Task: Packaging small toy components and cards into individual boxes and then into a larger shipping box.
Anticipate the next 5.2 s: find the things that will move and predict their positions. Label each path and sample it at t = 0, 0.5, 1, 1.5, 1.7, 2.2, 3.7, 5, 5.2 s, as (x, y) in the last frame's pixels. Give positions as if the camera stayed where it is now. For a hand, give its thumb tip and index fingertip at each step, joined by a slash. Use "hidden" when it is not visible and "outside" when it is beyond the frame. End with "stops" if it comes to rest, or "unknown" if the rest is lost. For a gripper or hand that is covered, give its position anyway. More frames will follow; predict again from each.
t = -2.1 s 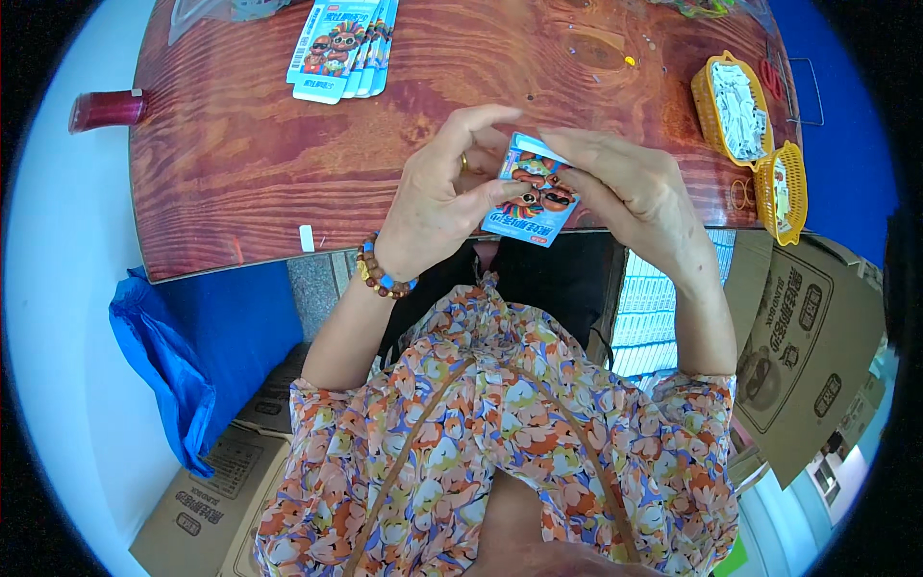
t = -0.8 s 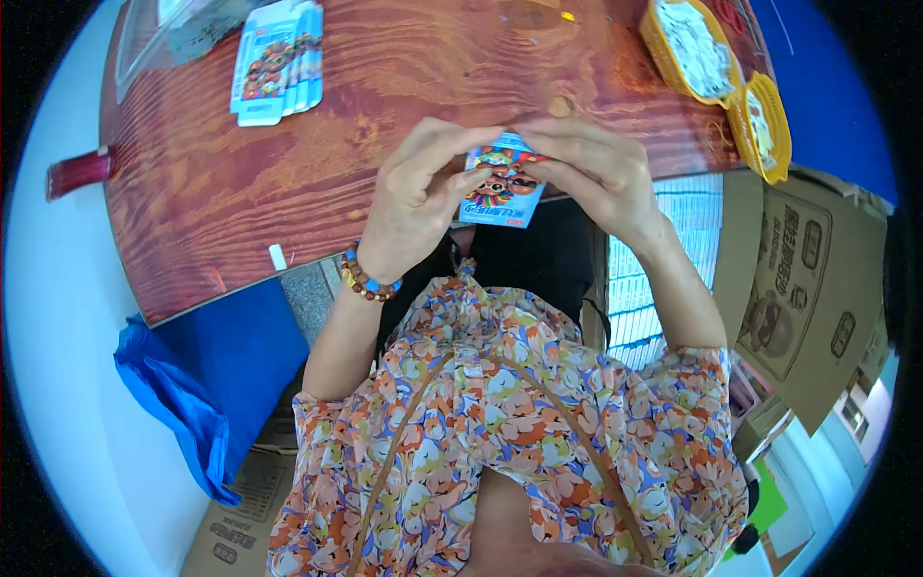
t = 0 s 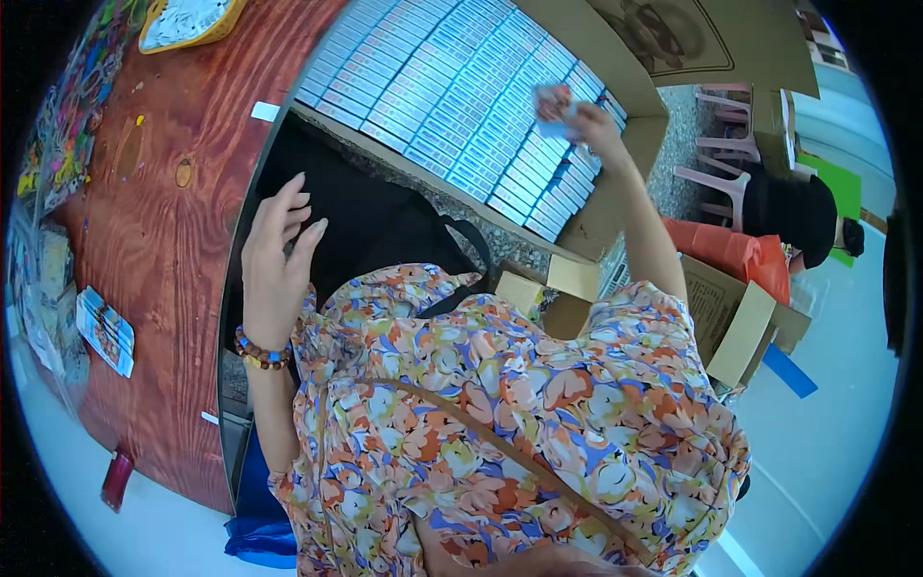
blue cartoon toy box: (555, 110) (582, 150) (572, 150) (525, 172) (510, 169) (455, 151) (513, 101) (619, 109) (612, 114)
blue cartoon toy box: (592, 146) (592, 146) (594, 134) (567, 146) (548, 142) (482, 127) (552, 81) (640, 97) (634, 101)
left hand: (314, 224)/(297, 173) (349, 209)/(353, 157) (454, 164)/(466, 123) (505, 174)/(541, 134) (489, 177)/(509, 137) (436, 159)/(445, 122) (497, 103)/(507, 78) (433, 150)/(444, 98) (428, 151)/(440, 101)
right hand: (565, 115)/(562, 115) (588, 162)/(603, 137) (572, 166)/(589, 141) (520, 188)/(532, 150) (528, 177)/(531, 149) (601, 116)/(606, 109) (595, 127)/(609, 112) (610, 112)/(628, 120) (610, 121)/(629, 122)

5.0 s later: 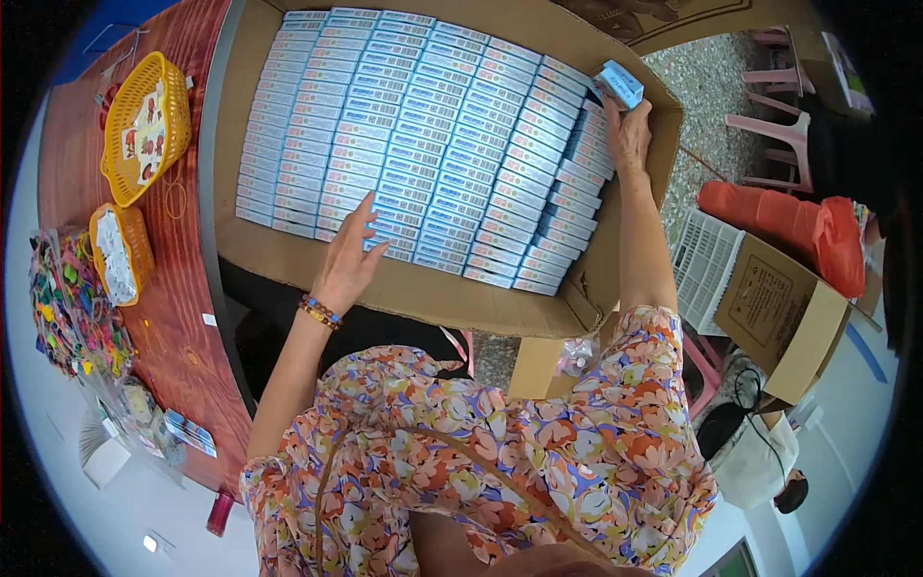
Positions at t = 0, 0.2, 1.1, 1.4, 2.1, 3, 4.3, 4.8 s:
blue cartoon toy box: (616, 88) (608, 97) (612, 101) (604, 103) stops
blue cartoon toy box: (625, 79) (621, 86) (622, 92) (613, 91) (609, 90) hidden (605, 90) (605, 89)
left hand: (382, 247)/(371, 190) (379, 248)/(368, 195) (368, 256)/(361, 210) (366, 258)/(359, 215) (363, 257)/(357, 215) (363, 259)/(356, 218) stops
right hand: (603, 99)/(632, 98) (608, 108)/(634, 101) (629, 111)/(641, 112) (614, 112)/(633, 106) (621, 96)/(627, 92) (598, 97)/(622, 93) (612, 116)/(619, 98) (609, 110)/(615, 96)

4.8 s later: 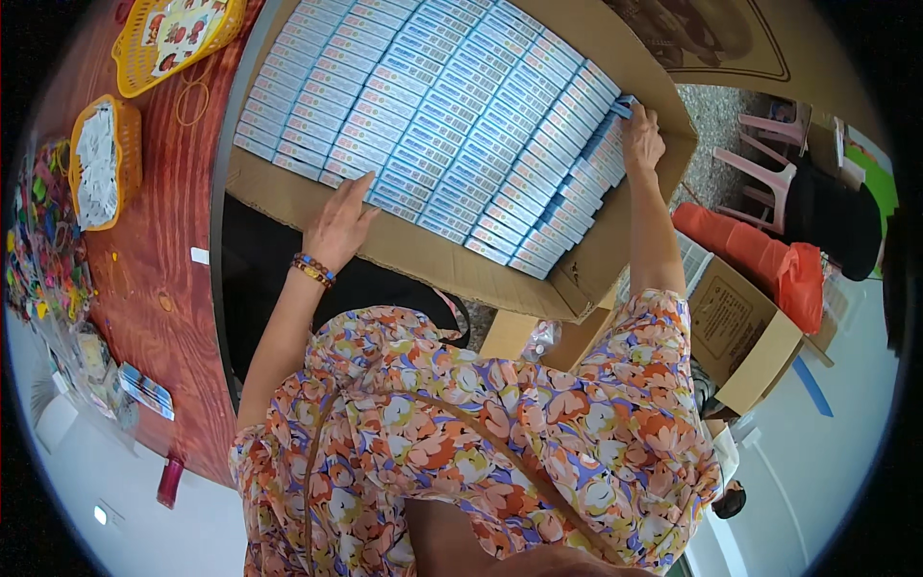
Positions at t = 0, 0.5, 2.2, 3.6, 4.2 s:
blue cartoon toy box: (622, 110) (623, 109) (628, 126) stops
blue cartoon toy box: (627, 102) (645, 113) (639, 119) stops
right hand: (625, 121)/(634, 110) (622, 110)/(623, 105) (614, 129)/(639, 122) (610, 142)/(629, 140) (581, 164)/(591, 146)

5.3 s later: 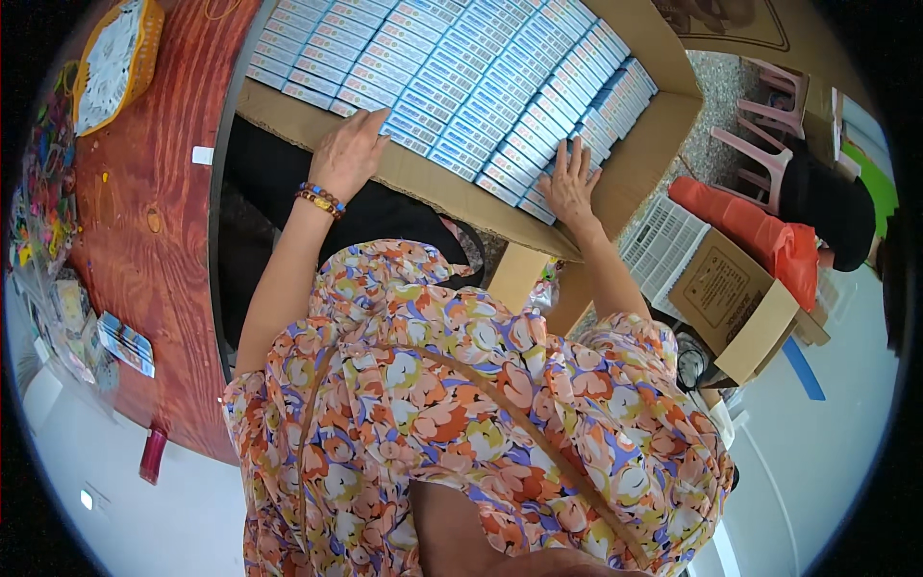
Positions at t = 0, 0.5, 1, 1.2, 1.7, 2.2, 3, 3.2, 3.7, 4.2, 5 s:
blue cartoon folding box with white flaps: (125, 345) (125, 345) (125, 345) (125, 345) (125, 345) (132, 319) (143, 333) (142, 335) (150, 336) (154, 349) (163, 350)
left hand: (384, 136)/(385, 111) (368, 128)/(364, 100) (329, 122)/(293, 87) (339, 121)/(301, 82) (341, 168)/(327, 141) (146, 316)/(133, 343) (173, 322)/(133, 341) (161, 325)/(137, 343) (165, 333)/(132, 338) (169, 334)/(141, 335) (168, 344)/(143, 337)
right hand: (543, 181)/(564, 143) (501, 172)/(530, 134) (521, 113)/(558, 81) (519, 118)/(556, 87) (543, 98)/(567, 72) (204, 173)/(175, 182) (123, 313)/(107, 305) (120, 304)/(100, 291) (136, 312)/(127, 313) (119, 333)/(118, 332) (138, 325)/(136, 329)

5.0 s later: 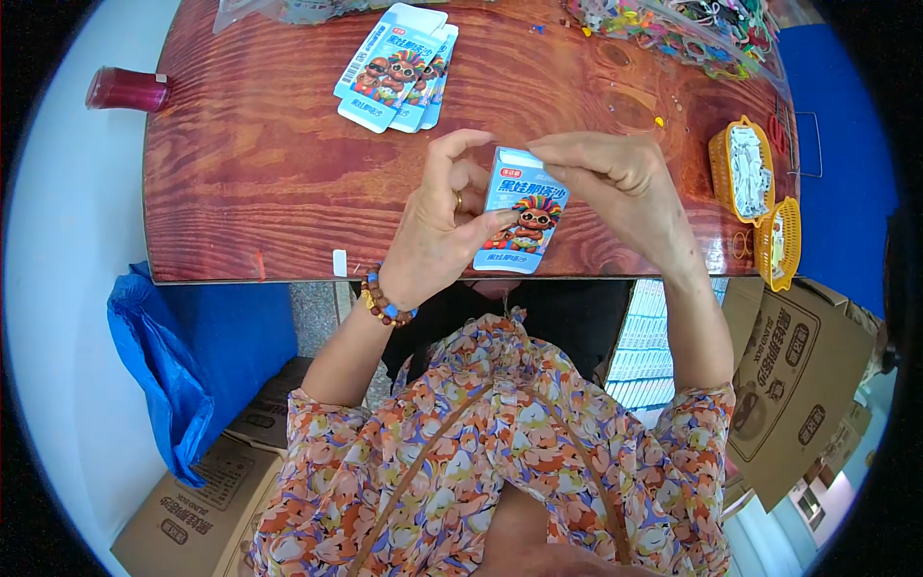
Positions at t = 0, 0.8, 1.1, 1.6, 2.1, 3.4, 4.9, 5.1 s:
blue cartoon folding box with white flaps: (522, 212) (518, 223) (504, 226) (419, 142) (405, 146) (521, 125) (568, 63) (565, 82)
small picture card packet: hidden hidden hidden hidden outside (519, 116) (568, 51) (566, 72)
left hand: (513, 210)/(488, 141) (513, 225)/(513, 163) (502, 218)/(505, 170) (467, 141)/(357, 59) (457, 185)/(371, 104) (518, 167)/(482, 85) (562, 106)/(535, 29) (559, 122)/(536, 44)
right hand: (556, 170)/(536, 154) (551, 195)/(531, 158) (538, 197)/(517, 168) (445, 102)/(432, 113) outside (660, 46)/(658, 24) outside outside

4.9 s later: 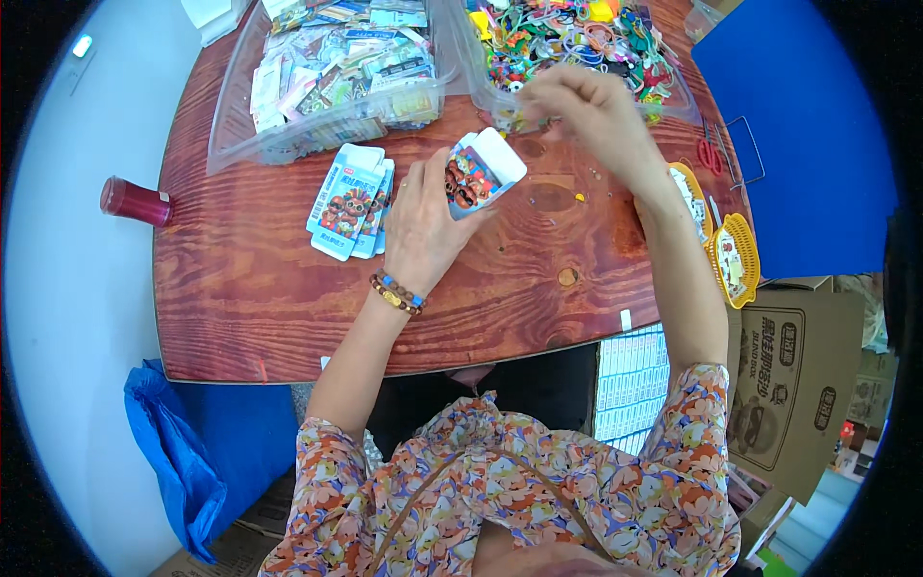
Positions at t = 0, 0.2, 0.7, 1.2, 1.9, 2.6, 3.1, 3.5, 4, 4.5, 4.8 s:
blue cartoon folding box with white flaps: (477, 176) (480, 192) (471, 203) (502, 212) (543, 242) (591, 269) (587, 265) (591, 265) (609, 241) (609, 248) (601, 248)
small picture card packet: (479, 163) (482, 181) (473, 192) (507, 201) (549, 232) (598, 259) (594, 255) (598, 255) (615, 232) (611, 237) (608, 240)
small white sachet: hidden hidden hidden hidden hidden (661, 206) (674, 184) (675, 176) (682, 215) hidden hidden
left hand: (484, 212)/(447, 152) (486, 226)/(451, 165) (481, 242)/(445, 176) (511, 247)/(482, 182) (552, 276)/(532, 214) (586, 303)/(584, 234) (581, 300)/(578, 230) (584, 299)/(580, 227) (600, 277)/(594, 210) (608, 284)/(601, 216) (595, 278)/(592, 214)
right hand: (536, 87)/(520, 92) (521, 39)/(518, 37) (505, 73)/(509, 65) (543, 199)/(548, 186) (685, 185)/(684, 176) (665, 207)/(670, 205) (682, 191)/(679, 188) (683, 182)/(679, 191) (679, 214)/(678, 225) (639, 243)/(632, 226) (730, 237)/(724, 227)

